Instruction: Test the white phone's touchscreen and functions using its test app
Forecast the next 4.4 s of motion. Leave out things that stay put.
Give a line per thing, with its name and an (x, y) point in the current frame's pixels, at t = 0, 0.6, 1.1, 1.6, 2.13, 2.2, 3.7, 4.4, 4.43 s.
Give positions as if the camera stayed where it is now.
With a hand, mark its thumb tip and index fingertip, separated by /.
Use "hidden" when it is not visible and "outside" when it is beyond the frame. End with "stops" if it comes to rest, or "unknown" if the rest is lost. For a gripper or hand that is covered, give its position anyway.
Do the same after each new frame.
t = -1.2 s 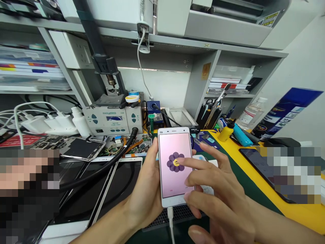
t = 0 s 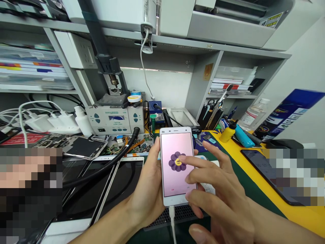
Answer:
right hand: (199, 223)/(192, 205) (197, 222)/(191, 203) (209, 211)/(206, 212) (211, 207)/(207, 210) (206, 211)/(202, 214) (208, 211)/(203, 214) (203, 222)/(197, 219) (206, 233)/(197, 222) (205, 235)/(197, 223)

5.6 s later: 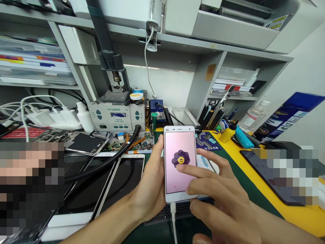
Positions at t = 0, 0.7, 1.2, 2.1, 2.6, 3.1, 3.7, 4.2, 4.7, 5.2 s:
right hand: (198, 232)/(196, 217) (206, 234)/(201, 219) (203, 230)/(199, 215) (213, 210)/(209, 216) (197, 220)/(194, 206) (211, 205)/(210, 213) (218, 200)/(213, 210) (206, 201)/(202, 208) (213, 202)/(209, 210) (213, 203)/(207, 213)

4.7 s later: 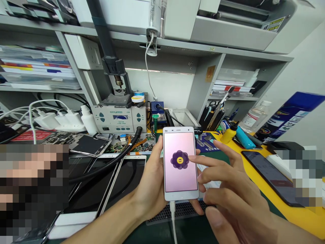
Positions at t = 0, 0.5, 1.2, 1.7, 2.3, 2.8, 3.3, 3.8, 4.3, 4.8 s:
right hand: (212, 201)/(208, 208) (212, 202)/(206, 212) (215, 208)/(209, 216) (207, 213)/(203, 216) (210, 226)/(203, 222) (202, 228)/(196, 217) (204, 230)/(200, 224) (201, 234)/(198, 220) (202, 239)/(197, 221) (201, 227)/(197, 216)

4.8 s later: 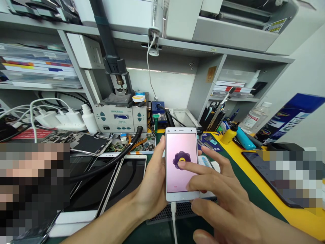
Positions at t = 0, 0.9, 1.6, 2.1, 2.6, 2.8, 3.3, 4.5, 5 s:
right hand: (202, 227)/(198, 215) (202, 224)/(200, 218) (207, 214)/(206, 215) (208, 215)/(208, 216) (209, 211)/(205, 214) (209, 208)/(205, 212) (212, 210)/(207, 217) (205, 219)/(199, 217) (207, 224)/(199, 217)

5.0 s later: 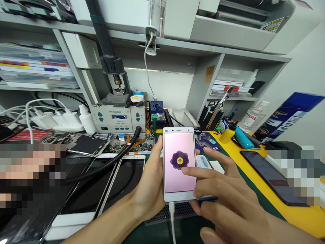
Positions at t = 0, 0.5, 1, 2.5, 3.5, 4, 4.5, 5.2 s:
right hand: (205, 224)/(197, 217) (202, 231)/(199, 221) (215, 209)/(214, 224) (215, 198)/(210, 204) (214, 202)/(211, 212) (214, 201)/(210, 210) (216, 201)/(209, 211) (215, 201)/(212, 217)

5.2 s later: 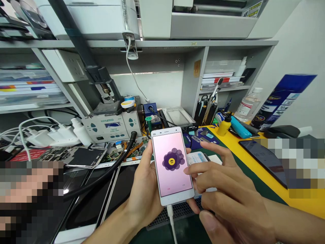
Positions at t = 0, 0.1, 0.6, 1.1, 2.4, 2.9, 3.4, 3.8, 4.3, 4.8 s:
right hand: (206, 200)/(205, 216) (203, 201)/(205, 218) (206, 208)/(204, 222) (202, 213)/(200, 222) (204, 241)/(200, 234) outside/(196, 235) outside/(197, 236) outside/(196, 233) (196, 241)/(195, 232) (196, 240)/(198, 231)

